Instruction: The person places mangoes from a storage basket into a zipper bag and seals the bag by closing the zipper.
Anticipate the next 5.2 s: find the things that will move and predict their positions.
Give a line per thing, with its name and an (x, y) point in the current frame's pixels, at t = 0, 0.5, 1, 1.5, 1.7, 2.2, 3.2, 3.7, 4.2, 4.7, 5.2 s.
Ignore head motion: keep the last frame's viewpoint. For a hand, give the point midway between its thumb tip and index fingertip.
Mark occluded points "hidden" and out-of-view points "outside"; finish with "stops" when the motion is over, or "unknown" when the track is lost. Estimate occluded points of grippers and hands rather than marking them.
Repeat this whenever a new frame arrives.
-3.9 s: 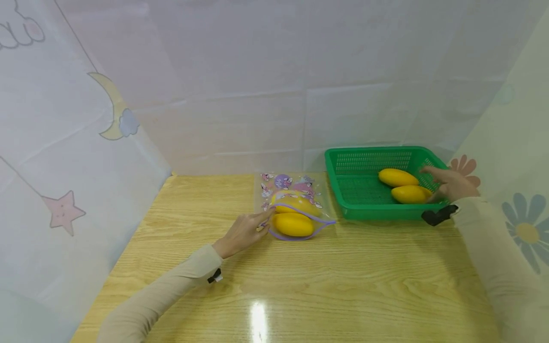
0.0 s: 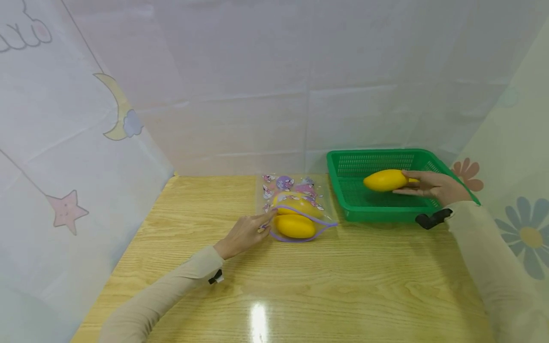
yellow mango: (386, 180) (383, 177) (382, 174) (383, 173) (382, 174) (380, 175) (377, 176) (375, 178) (371, 180) (367, 183) (358, 191)
right hand: (412, 173) (406, 170) (406, 168) (411, 169) (407, 167) (406, 167) (402, 168) (400, 170) (398, 171) (392, 177) (385, 184)

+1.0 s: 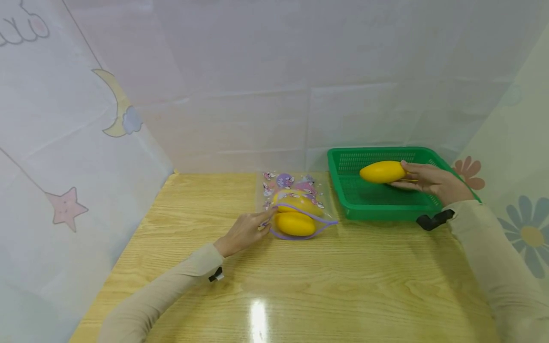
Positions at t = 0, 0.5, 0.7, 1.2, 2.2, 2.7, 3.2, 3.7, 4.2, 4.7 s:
yellow mango: (383, 172) (384, 171) (383, 172) (381, 173) (378, 175) (376, 176) (372, 178) (367, 182) (359, 189) (352, 196)
right hand: (407, 166) (413, 167) (408, 165) (407, 165) (403, 166) (401, 168) (399, 170) (393, 175) (386, 183) (377, 189)

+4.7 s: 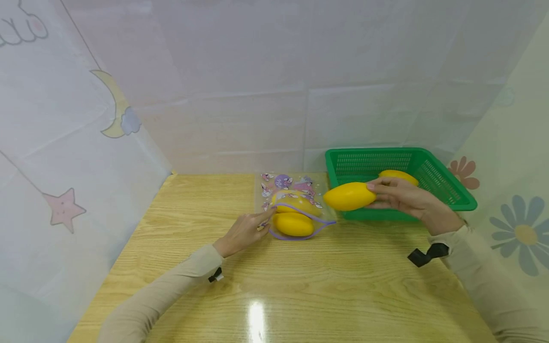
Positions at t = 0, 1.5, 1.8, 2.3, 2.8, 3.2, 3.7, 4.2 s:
yellow mango: (350, 196) (334, 215) (329, 220) (321, 228) (314, 233) (308, 236) (305, 238) (303, 238)
right hand: (375, 189) (353, 207) (348, 213) (339, 220) (332, 226) (326, 229) (323, 232) (321, 232)

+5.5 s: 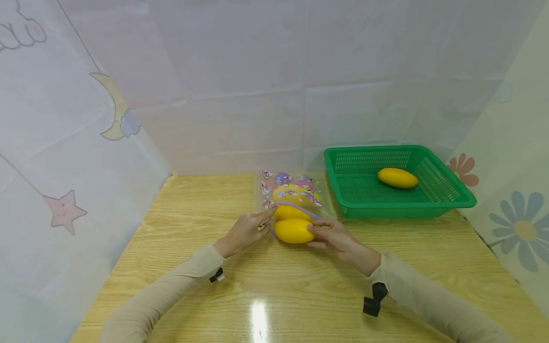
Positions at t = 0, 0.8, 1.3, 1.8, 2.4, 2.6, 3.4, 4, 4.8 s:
right hand: (315, 227) (312, 227) (313, 230) (314, 228) (314, 229) (315, 229) (320, 227) (319, 221) (323, 214)

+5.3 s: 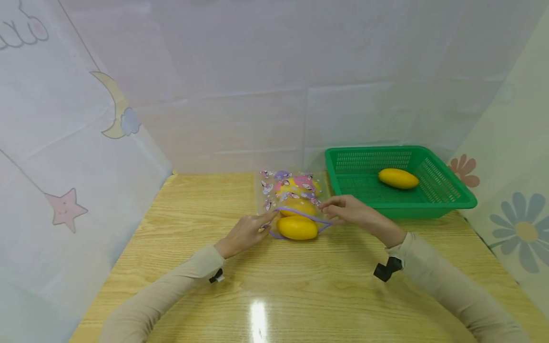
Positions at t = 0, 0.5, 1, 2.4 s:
right hand: (328, 209) (339, 196) (351, 185) (383, 168)

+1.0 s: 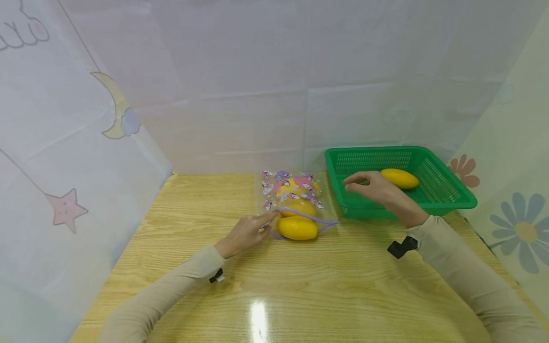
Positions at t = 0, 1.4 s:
right hand: (351, 185) (383, 168)

